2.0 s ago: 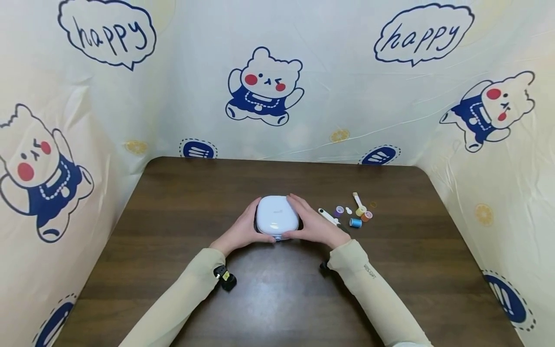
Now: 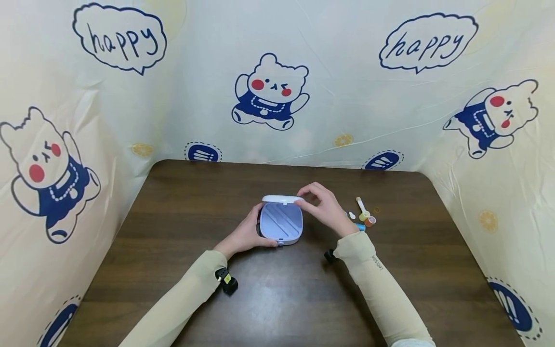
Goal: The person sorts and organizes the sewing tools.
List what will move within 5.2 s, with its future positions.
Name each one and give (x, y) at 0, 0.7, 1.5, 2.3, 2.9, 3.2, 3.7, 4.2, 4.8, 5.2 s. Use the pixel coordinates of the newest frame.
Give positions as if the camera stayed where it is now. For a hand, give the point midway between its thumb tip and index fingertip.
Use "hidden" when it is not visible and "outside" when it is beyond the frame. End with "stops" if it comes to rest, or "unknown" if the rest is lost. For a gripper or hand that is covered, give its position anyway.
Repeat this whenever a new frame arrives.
pale blue sewing box with hinged lid: (281, 220) (282, 214) (282, 212) (282, 212) (282, 212) (282, 211) (282, 211) (282, 208) (282, 203) (282, 204)
right hand: (288, 200) (295, 182) (296, 178) (296, 182) (296, 200) (288, 212) (282, 224) (280, 227) stops

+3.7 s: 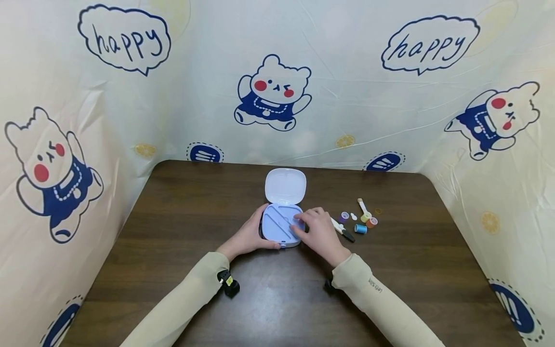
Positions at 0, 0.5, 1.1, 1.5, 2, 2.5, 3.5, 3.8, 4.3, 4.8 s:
lavender plastic insert tray: (283, 224) (283, 222) (283, 222) (283, 222) (283, 222) (283, 222) (294, 220) (303, 219) (314, 215) (326, 208)
right hand: (284, 224) (282, 228) (281, 229) (282, 229) (282, 227) (282, 227) (292, 225) (301, 225) (313, 223) (325, 215)

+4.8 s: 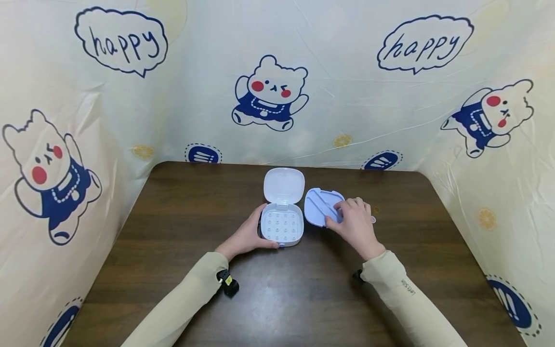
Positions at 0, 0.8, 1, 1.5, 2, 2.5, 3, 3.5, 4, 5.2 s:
lavender plastic insert tray: (324, 207) (325, 190) (323, 188) (320, 187) stops
right hand: (324, 214) (324, 196) (321, 193) (318, 191) (314, 194) (316, 197) (315, 195) (316, 194) (319, 197) (348, 211)

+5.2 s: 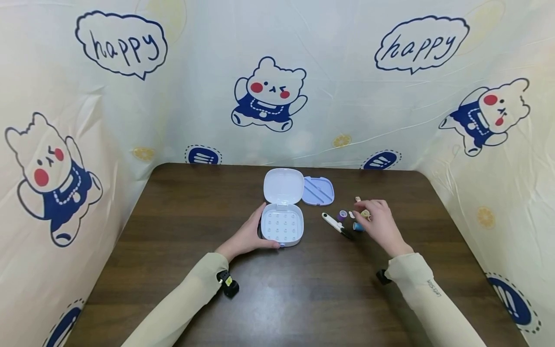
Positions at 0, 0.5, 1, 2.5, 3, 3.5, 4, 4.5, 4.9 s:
orange thread spool: hidden (370, 221) (370, 221) (367, 220) (370, 221) (367, 218) (358, 216) (346, 216) (339, 215)
right hand: (347, 211) (358, 217) (368, 219) (361, 220) (364, 220) (362, 219) (353, 217) (342, 217) (333, 217)

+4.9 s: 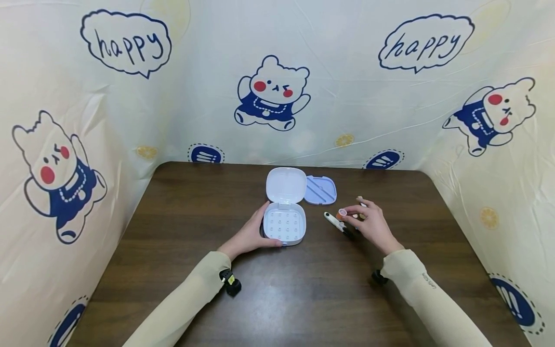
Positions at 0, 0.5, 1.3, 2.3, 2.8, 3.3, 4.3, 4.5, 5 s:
orange thread spool: (342, 214) (330, 213) (313, 212) (294, 213) (285, 211) (287, 208) (295, 211) stops
right hand: (335, 216) (324, 214) (306, 213) (286, 213) (277, 212) (279, 208) (287, 211) stops

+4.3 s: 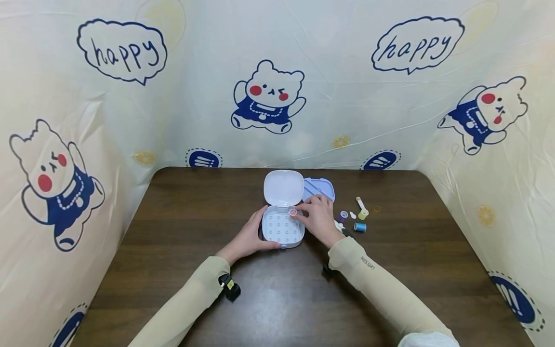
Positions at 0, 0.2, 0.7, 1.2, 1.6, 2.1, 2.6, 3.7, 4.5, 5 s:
right hand: (285, 214) (284, 214) (284, 213) (285, 215) (286, 213) (298, 209) (313, 212) (348, 224) stops

